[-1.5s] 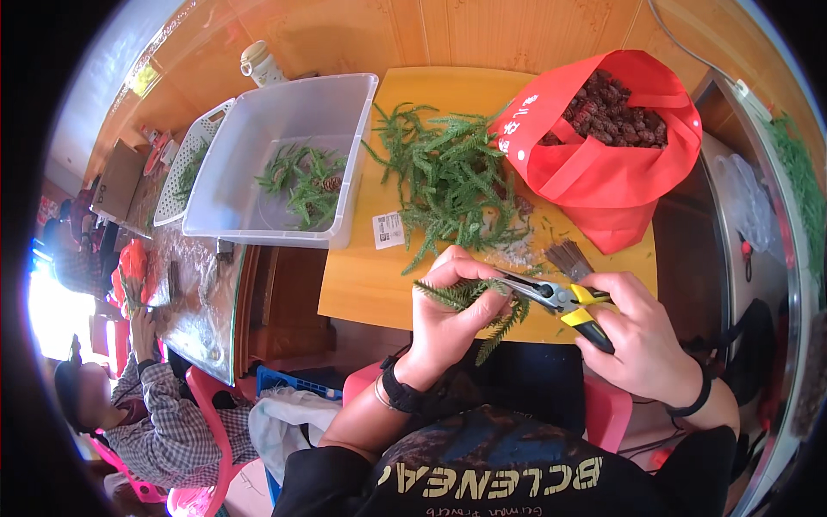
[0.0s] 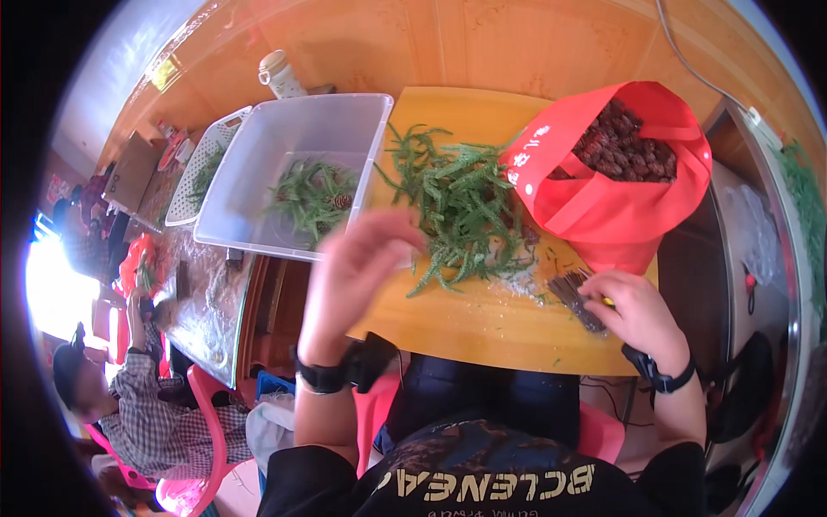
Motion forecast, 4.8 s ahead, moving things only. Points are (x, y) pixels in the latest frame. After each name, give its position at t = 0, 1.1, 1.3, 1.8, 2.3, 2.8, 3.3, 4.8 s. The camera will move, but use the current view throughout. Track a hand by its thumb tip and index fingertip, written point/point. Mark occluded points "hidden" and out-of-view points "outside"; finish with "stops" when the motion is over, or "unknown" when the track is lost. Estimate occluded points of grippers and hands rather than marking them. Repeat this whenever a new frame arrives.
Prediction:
small brown pine cone: hidden hidden hidden (540, 278) (518, 322) (520, 329) (524, 329) (531, 344)
thin brown wire: hidden (573, 266) (591, 272) (580, 286) (541, 330) (532, 329) (541, 328) hidden
left hand: (407, 257)/(406, 215) (523, 255)/(533, 243) (520, 248)/(533, 236) (544, 286)/(546, 255) (533, 355)/(515, 304) (536, 364)/(517, 317) (512, 334)/(518, 314) (527, 348)/(535, 336)
right hand: (594, 304)/(593, 292) (594, 257)/(589, 251) (617, 275)/(613, 267) (634, 280)/(638, 276) (552, 333)/(563, 322) (546, 337)/(550, 331) (552, 335)/(554, 328) (568, 345)/(543, 304)

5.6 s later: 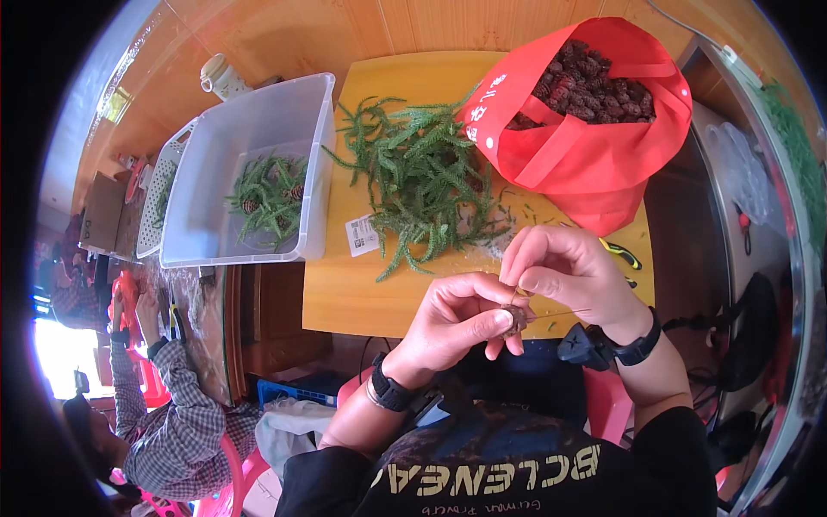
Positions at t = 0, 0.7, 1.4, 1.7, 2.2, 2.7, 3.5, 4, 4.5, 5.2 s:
yellow and black pliers: (612, 251) (612, 251) (612, 251) (612, 251) (612, 251) (612, 251) (612, 251) (601, 252) (621, 254) (575, 299)
small brown pine cone: (513, 318) (506, 321) (520, 333) (519, 333) (523, 319) (522, 309) (521, 311) (497, 295) (495, 290) (501, 299)
thin brown wire: (523, 300) (512, 295) (537, 305) (534, 309) (542, 300) (532, 295) (530, 297) (514, 275) (503, 274) (501, 282)
left hand: (502, 316)/(511, 306) (493, 314)/(509, 302) (508, 336)/(520, 319) (507, 333)/(519, 321) (513, 320)/(522, 309) (520, 313)/(520, 306) (512, 307)/(521, 296) (480, 284)/(490, 273) (486, 294)/(491, 271) (496, 306)/(498, 281)
right hand: (523, 282)/(518, 278) (523, 296)/(506, 282) (536, 352)/(522, 316) (530, 352)/(533, 322) (534, 322)/(537, 309) (529, 302)/(540, 298) (539, 317)/(547, 313) (613, 282)/(617, 259) (636, 280)/(644, 276) (593, 334)/(606, 317)

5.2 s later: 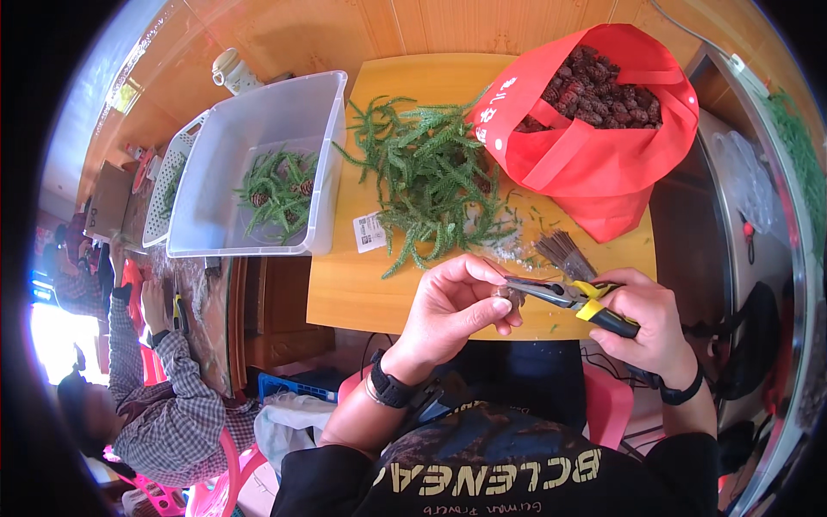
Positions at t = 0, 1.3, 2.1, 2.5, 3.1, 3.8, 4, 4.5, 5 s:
yellow and black pliers: (579, 300) (577, 296) (579, 294) (590, 297) (578, 292) (574, 293) (574, 294) (622, 263) (609, 254)
small brown pine cone: (507, 297) (508, 280) (510, 271) (501, 269) (497, 276) (494, 264) (489, 263) (497, 277) (525, 298)
thin brown wire: (507, 280) (507, 258) (510, 250) (515, 253) (505, 260) (502, 245) (499, 245) (505, 260) hidden
left hand: (501, 303)/(504, 280) (513, 290)/(507, 269) (511, 285)/(503, 261) (500, 279)/(493, 250) (502, 290)/(489, 259) (498, 277)/(487, 260) (491, 275)/(480, 249) (493, 290)/(488, 261) (528, 314)/(516, 285)
right hand: (595, 336)/(609, 319) (585, 326)/(611, 326) (592, 331)/(610, 324) (602, 342)/(607, 324) (587, 330)/(601, 312) (582, 331)/(599, 319) (584, 340)/(596, 322) (631, 285)/(640, 276) (579, 311)/(580, 268)

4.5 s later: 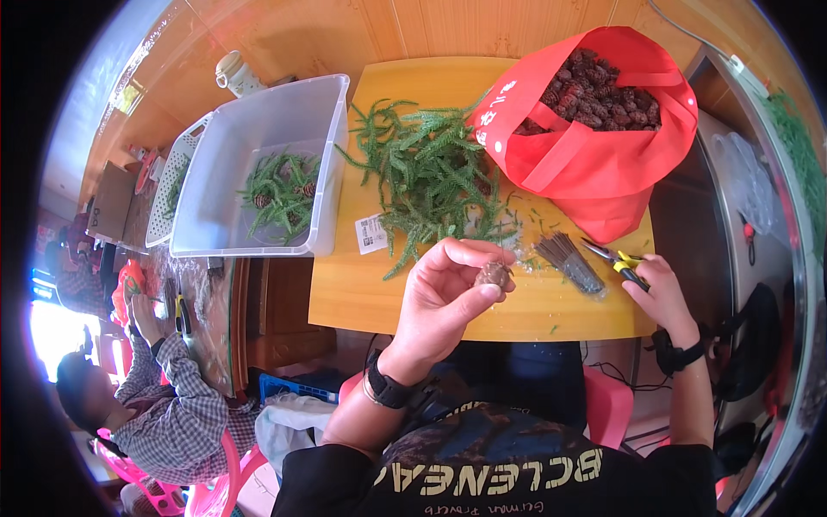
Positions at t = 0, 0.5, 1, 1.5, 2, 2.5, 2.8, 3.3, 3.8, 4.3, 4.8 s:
yellow and black pliers: (620, 264) (606, 255) stops
small brown pine cone: (494, 278) (523, 299) (533, 285) (548, 271) (531, 253) (546, 259) (551, 262) (558, 277) (561, 293) (573, 285) (573, 281)
thin brown wire: (501, 261) hidden hidden hidden (533, 238) (544, 241) (557, 250) (565, 267) (567, 285) (579, 276) (580, 273)
green fir sprig: hidden hidden (415, 247) (433, 238) (471, 270) (483, 270) (483, 267) (489, 271) (492, 280) (502, 282) (507, 284)
left hand: (490, 291)/(485, 262) (525, 315)/(513, 287) (509, 301)/(503, 275) (439, 259)/(426, 230) (435, 255)/(435, 240) (459, 296)/(474, 247) (497, 311)/(471, 253) (476, 271)/(475, 233) (476, 294)/(471, 263) (491, 307)/(487, 303) (497, 329)/(502, 320)
right hand: (630, 286)/(639, 277) (577, 312)/(577, 268) (533, 295)/(521, 268) (548, 281)/(535, 261) (509, 267)/(514, 247) (509, 279)/(529, 256) (518, 280)/(535, 257) (521, 281)/(541, 272) (524, 293)/(545, 280) (536, 282)/(559, 280) (540, 282)/(562, 278)

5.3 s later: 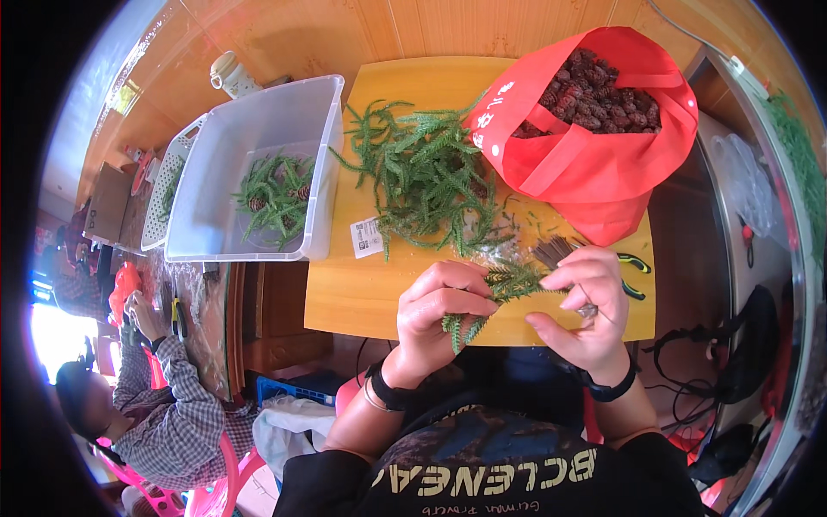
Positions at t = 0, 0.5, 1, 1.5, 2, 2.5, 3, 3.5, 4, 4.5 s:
small brown pine cone: (587, 309) (572, 291) (558, 286) (545, 277) (545, 318) (511, 305) (504, 297) (505, 290) (509, 291) (505, 304)
thin brown wire: (592, 301) (571, 270) (564, 272) (546, 262) hidden hidden hidden hidden hidden hidden
green fir sprig: (501, 287) (499, 301) (492, 313) (490, 315) (485, 280) (475, 293) (476, 296) (479, 299) (484, 303) (491, 303)
left hand: (491, 304)/(487, 306) (501, 317)/(491, 313) (508, 318)/(499, 310) (509, 310)/(506, 291) (475, 285)/(466, 265) (483, 300)/(469, 284) (489, 305)/(482, 294) (491, 305)/(486, 289) (495, 305)/(490, 291) (494, 307)/(485, 297)
right hand: (529, 310)/(573, 301) (532, 300)/(555, 289) (513, 300)/(544, 282) (501, 293)/(530, 279) (538, 330)/(522, 301) (499, 321)/(526, 267) (498, 313)/(505, 260) (509, 304)/(506, 258) (511, 306)/(509, 262) (518, 319)/(529, 255)

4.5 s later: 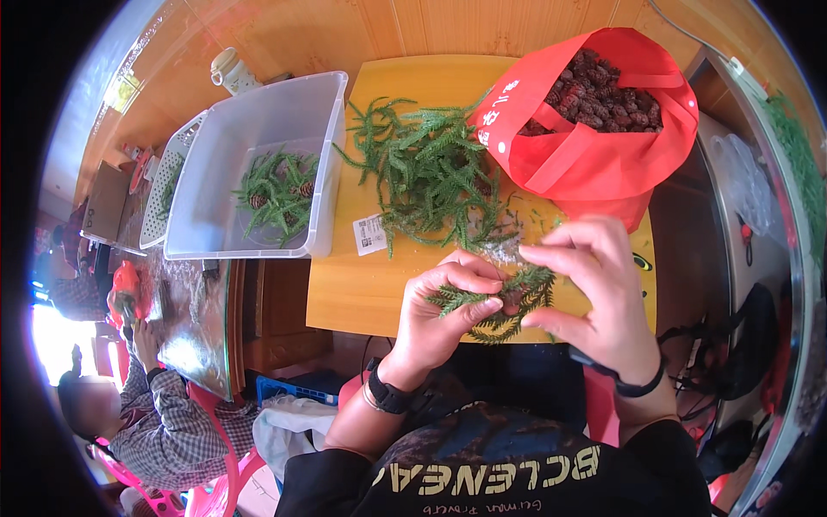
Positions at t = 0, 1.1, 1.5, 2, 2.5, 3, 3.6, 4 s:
yellow and black pliers: (638, 262) (638, 262) (638, 262) (638, 262) (638, 262) (638, 262) (618, 267) (614, 314)
small brown pine cone: (512, 301) (515, 316) (516, 313) (517, 314) (517, 314) (507, 325) (492, 337) (495, 349)
green fir sprig: (498, 300) (509, 313) (501, 311) (507, 327) (511, 327) (517, 336) (504, 357) (504, 371)
left hand: (500, 304)/(492, 294) (509, 310)/(506, 300) (512, 301)/(505, 292) (509, 310)/(503, 296) (512, 313)/(504, 304) (500, 314)/(495, 300) (485, 315)/(485, 304) (492, 325)/(495, 315)
right hand: (526, 316)/(536, 252) (528, 302)/(534, 288) (530, 286)/(541, 285) (535, 312)/(528, 295) (545, 317)/(538, 300) (590, 260)/(588, 238) (629, 285)/(634, 266) (614, 336)/(616, 318)

